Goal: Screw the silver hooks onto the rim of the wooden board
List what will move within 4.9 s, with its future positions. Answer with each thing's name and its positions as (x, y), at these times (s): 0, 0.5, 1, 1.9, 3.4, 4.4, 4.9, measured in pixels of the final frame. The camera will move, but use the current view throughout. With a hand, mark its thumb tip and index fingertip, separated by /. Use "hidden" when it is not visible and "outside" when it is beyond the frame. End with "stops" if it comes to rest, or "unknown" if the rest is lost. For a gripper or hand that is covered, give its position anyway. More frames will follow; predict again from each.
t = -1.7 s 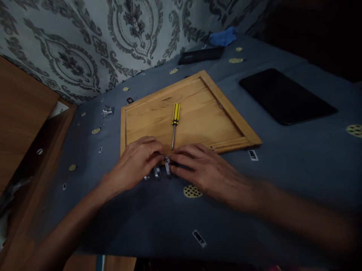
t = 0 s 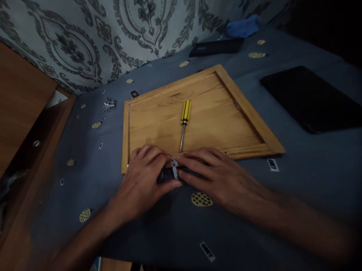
silver hook rail: (169, 166) (169, 166) (167, 167) (154, 167) (161, 167) (167, 167) (167, 166)
left hand: (184, 181)/(173, 163) (185, 179)/(173, 162) (179, 179)/(166, 164) (101, 121)/(98, 118) (168, 178)/(157, 150) (183, 184)/(169, 164) (184, 182)/(170, 166)
right hand: (186, 177)/(177, 173) (185, 176)/(177, 174) (192, 173)/(176, 173) (197, 170)/(173, 173) (186, 179)/(175, 174) stops

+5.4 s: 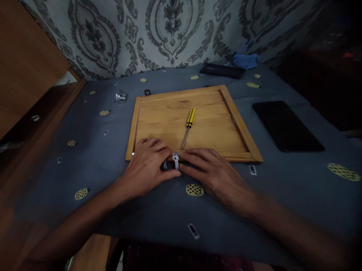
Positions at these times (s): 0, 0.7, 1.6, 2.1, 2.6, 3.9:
yellow and black screwdriver: (189, 124) (189, 123) (204, 120) (196, 124) (193, 130) (186, 121)
right hand: (189, 170)/(177, 167) (181, 122)/(190, 109) (194, 122)/(195, 126) (186, 128)/(192, 132) (178, 137)/(185, 136) (167, 129)/(179, 131)

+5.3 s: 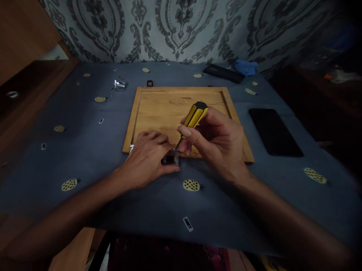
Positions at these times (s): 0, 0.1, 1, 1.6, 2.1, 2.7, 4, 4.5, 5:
yellow and black screwdriver: (191, 123) (193, 122) (198, 122) (195, 124) (194, 126) (192, 124) (194, 123) (192, 125) (205, 121)
right hand: (174, 132)/(186, 130) (174, 132)/(189, 130) (180, 130)/(191, 129) (177, 135)/(189, 133) (173, 137)/(186, 134) (174, 138)/(186, 130) (176, 136)/(188, 129) (181, 134)/(183, 127) (185, 124)/(201, 128)

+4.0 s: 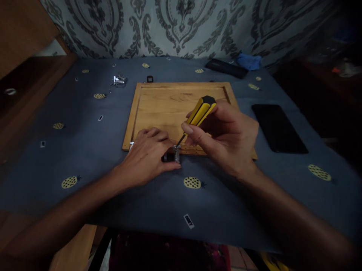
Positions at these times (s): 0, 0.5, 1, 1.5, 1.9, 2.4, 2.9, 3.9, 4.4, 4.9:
yellow and black screwdriver: (196, 118) (194, 120) (208, 116) (200, 120) (197, 120) (196, 121) (207, 118) (200, 124) (197, 122) (205, 118)
right hand: (177, 132)/(190, 125) (182, 129)/(184, 122) (186, 119)/(203, 123) (180, 129)/(197, 129) (185, 126)/(187, 121) (183, 127)/(189, 123) (192, 116)/(212, 124) (184, 130)/(197, 122) (183, 128)/(200, 124) (191, 118)/(209, 121)

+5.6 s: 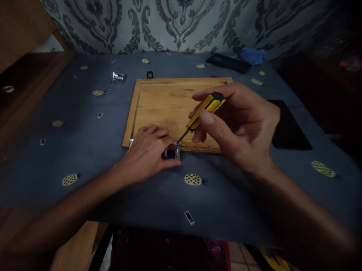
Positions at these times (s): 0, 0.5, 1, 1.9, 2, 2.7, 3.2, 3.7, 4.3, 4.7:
yellow and black screwdriver: (201, 115) (199, 117) (212, 112) (200, 118) (198, 116) (204, 117) (199, 117) (215, 114) (205, 118) (204, 120)
right hand: (190, 117)/(196, 110) (187, 121)/(197, 111) (192, 112)/(218, 116) (186, 122)/(196, 114) (190, 120)/(195, 116) (185, 120)/(217, 120) (191, 118)/(195, 105) (198, 106)/(224, 115) (188, 122)/(206, 110) (187, 120)/(219, 120)

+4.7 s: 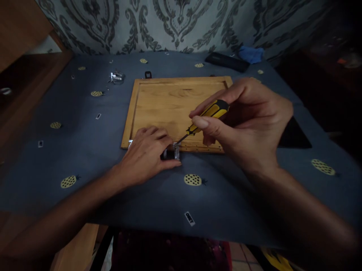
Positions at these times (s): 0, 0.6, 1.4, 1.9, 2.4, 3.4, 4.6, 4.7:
yellow and black screwdriver: (204, 120) (206, 118) (200, 120) (199, 121) stops
right hand: (186, 120)/(219, 119) (187, 119)/(222, 120) (189, 120)/(200, 107) (189, 122)/(194, 110) (182, 130)/(204, 116) (185, 129)/(194, 116) (186, 125)/(208, 117) (186, 125)/(207, 119)

